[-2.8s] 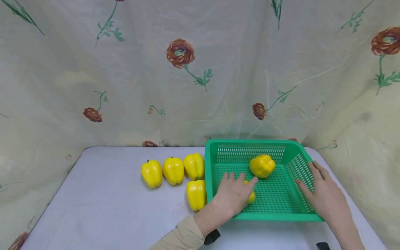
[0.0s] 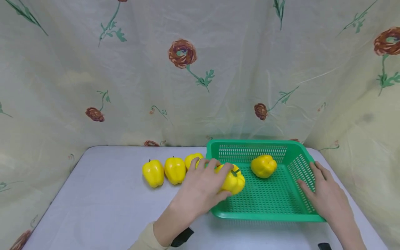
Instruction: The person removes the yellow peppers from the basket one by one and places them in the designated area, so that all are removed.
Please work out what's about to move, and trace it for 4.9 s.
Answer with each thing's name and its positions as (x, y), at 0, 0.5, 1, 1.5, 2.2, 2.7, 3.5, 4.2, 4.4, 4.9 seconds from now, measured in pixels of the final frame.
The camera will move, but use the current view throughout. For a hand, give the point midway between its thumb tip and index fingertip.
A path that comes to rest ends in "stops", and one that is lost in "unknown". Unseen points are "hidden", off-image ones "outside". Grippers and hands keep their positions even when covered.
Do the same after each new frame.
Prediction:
yellow bell pepper: (230, 179) (225, 178) (219, 175) (200, 175) (182, 185) (178, 193) stops
left hand: (233, 177) (228, 172) (222, 170) (208, 168) (191, 175) (188, 180) (186, 184) (185, 183) (185, 183) (193, 177)

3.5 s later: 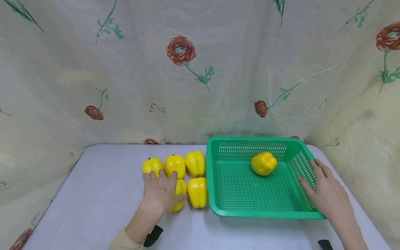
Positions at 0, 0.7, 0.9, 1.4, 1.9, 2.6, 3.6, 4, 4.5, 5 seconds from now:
left hand: (186, 182) (185, 181) (185, 182) (193, 175) (211, 169) (228, 170) (249, 162) (257, 158) (258, 153) (264, 149)

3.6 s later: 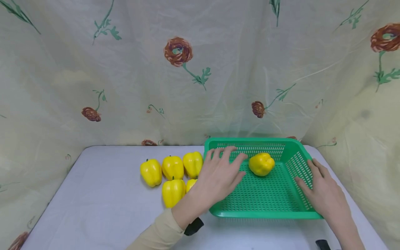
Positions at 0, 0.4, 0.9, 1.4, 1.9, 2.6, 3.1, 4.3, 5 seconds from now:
yellow bell pepper: (261, 164) (261, 164) (261, 164) (261, 164) (261, 164) (261, 164) (263, 164) (254, 168) (243, 169)
left hand: (247, 162) (255, 158) (256, 154) (261, 149) (269, 146) (269, 148) (269, 160) (262, 162) (251, 159)

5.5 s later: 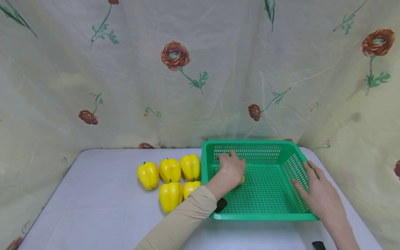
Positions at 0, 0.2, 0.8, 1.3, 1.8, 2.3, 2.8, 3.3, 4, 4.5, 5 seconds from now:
yellow bell pepper: (234, 174) (228, 174) (227, 175) (236, 176) (243, 171) (245, 164) (234, 160) (203, 161) (153, 168) (147, 184) (147, 198)
left hand: (243, 166) (243, 165) (243, 166) (248, 170) (257, 168) (253, 165) (243, 161) (215, 159) (177, 162) (160, 173) (157, 185)

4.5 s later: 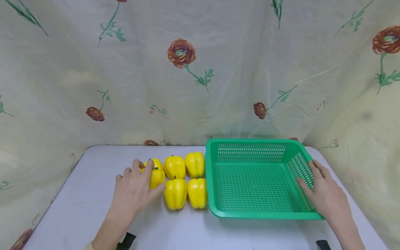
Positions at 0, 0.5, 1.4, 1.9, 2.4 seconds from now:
yellow bell pepper: (152, 180) (152, 194) stops
left hand: (165, 170) (162, 181) stops

